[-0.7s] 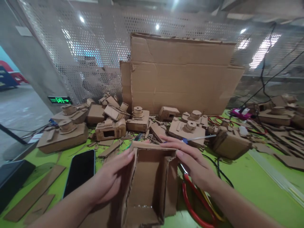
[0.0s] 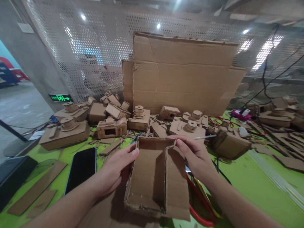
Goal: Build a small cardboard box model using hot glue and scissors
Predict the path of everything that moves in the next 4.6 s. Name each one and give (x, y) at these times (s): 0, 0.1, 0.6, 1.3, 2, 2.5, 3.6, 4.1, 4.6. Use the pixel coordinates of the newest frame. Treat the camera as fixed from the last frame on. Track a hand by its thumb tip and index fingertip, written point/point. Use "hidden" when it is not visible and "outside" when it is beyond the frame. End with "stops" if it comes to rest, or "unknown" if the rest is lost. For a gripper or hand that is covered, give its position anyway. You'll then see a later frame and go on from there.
open cardboard box model: (156, 177) (155, 174) (151, 155) (151, 161) (146, 155) (128, 135) (134, 139) (142, 153) (148, 156)
blue hot glue gun: (178, 142) (178, 142) (178, 142) (178, 142) (178, 142) (178, 145) (292, 174) (272, 197) (289, 215)
red and yellow scissors: (197, 193) (197, 193) (197, 193) (197, 193) (197, 193) (197, 193) (197, 193) (197, 193) (191, 186)
left hand: (141, 150)/(147, 145) (140, 149)/(145, 143) (132, 140)/(134, 132) (138, 147)/(140, 139) (131, 140)/(132, 136) (108, 127)/(117, 124) (117, 128)/(123, 125) (130, 136)/(130, 134) (135, 147)/(132, 134)
right hand: (177, 140)/(169, 139) (178, 139)/(169, 137) (171, 143)/(168, 132) (170, 145)/(171, 154) (182, 134)/(183, 144) (178, 152)/(179, 140) (295, 193)/(281, 170) (269, 200)/(265, 196) (190, 184)/(196, 186)

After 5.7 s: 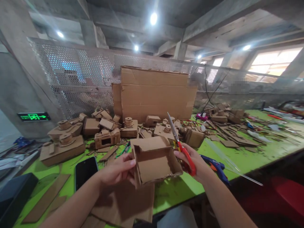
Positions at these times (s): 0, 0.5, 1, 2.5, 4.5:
open cardboard box model: (155, 161) (154, 174) (136, 135) (134, 135) (139, 138)
red and yellow scissors: (181, 147) (173, 145) (197, 161) (169, 161) (168, 153)
left hand: (134, 159)/(141, 157) (140, 164)/(143, 165) (128, 143)/(133, 141) (135, 148)/(139, 145) (143, 157)/(139, 172)
right hand: (173, 151)/(176, 151) (170, 147)/(172, 146) (190, 159)/(189, 162) (168, 166)/(175, 169) (166, 157)/(172, 157)

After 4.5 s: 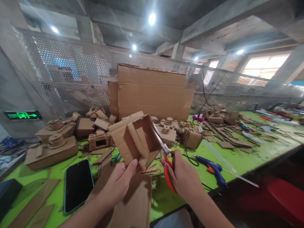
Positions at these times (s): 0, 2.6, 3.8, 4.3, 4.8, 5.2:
open cardboard box model: (136, 139) (139, 141) (143, 146) (142, 147) (141, 149) (143, 155)
red and yellow scissors: (167, 156) (166, 154) (168, 156) (173, 154) (185, 154) (188, 150)
left hand: (141, 160)/(135, 177) (139, 162)/(130, 179) (140, 163)/(133, 179) unknown
right hand: (164, 160)/(171, 159) (164, 157)/(170, 159) (172, 160)/(171, 156) (177, 160)/(176, 156) (191, 155)/(188, 154) (194, 154)/(195, 150)

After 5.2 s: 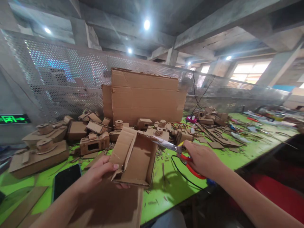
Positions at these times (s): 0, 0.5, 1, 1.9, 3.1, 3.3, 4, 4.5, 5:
open cardboard box model: (135, 158) (134, 157) (135, 159) (139, 167) (141, 174) (140, 175) (137, 161) (131, 146) (125, 154)
red and yellow scissors: (180, 152) (180, 151) (180, 152) (175, 153) (175, 153) (174, 153) (180, 148) (161, 158) (167, 160)
left hand: (121, 165)/(126, 165) (121, 164)/(124, 168) (122, 165)/(127, 170) (124, 171)/(126, 176) (125, 175)/(124, 176) (125, 175)/(122, 177) (124, 167)/(123, 166) (126, 155)/(125, 150) (113, 144)/(115, 147)
right hand: (185, 155)/(186, 152) (186, 154)/(187, 151) (184, 155)/(185, 153) (184, 156)/(182, 154) (183, 158)/(181, 155) (183, 158)/(181, 155) (181, 152)/(186, 153) (163, 157)/(165, 157) (137, 141)/(135, 139)

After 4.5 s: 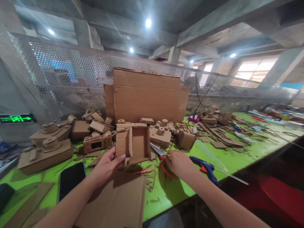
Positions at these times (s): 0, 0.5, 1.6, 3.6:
open cardboard box model: (133, 144) (127, 152) (129, 149) hidden
red and yellow scissors: (163, 157) (171, 156) stops
flat cardboard sheet with print on one side: (118, 200) (118, 200) (118, 200) (131, 140)
left hand: (128, 154)/(127, 148) (116, 143)/(117, 145) (126, 153)/(123, 150) unknown
right hand: (165, 156)/(167, 156) (139, 140)/(137, 138) (138, 149)/(140, 140) (147, 140)/(147, 136)

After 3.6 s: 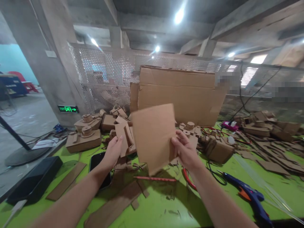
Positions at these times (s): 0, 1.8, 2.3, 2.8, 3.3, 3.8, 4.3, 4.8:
open cardboard box model: hidden (131, 139) (127, 131) (124, 131) (137, 134) (148, 124) (142, 124) (142, 124)
red and yellow scissors: (188, 177) (188, 177) (188, 177) (188, 177) (188, 177) (188, 177) (188, 177) (187, 162)
flat cardboard sheet with print on one side: (154, 138) (148, 145) (163, 132) (163, 133) (151, 152) stops
right hand: (170, 140)/(170, 135) (159, 138)/(160, 130) (176, 130)/(177, 128) (174, 131)/(176, 128) (156, 139)/(153, 135) (164, 133)/(163, 130) (150, 143)/(151, 138) (188, 166)/(191, 165)

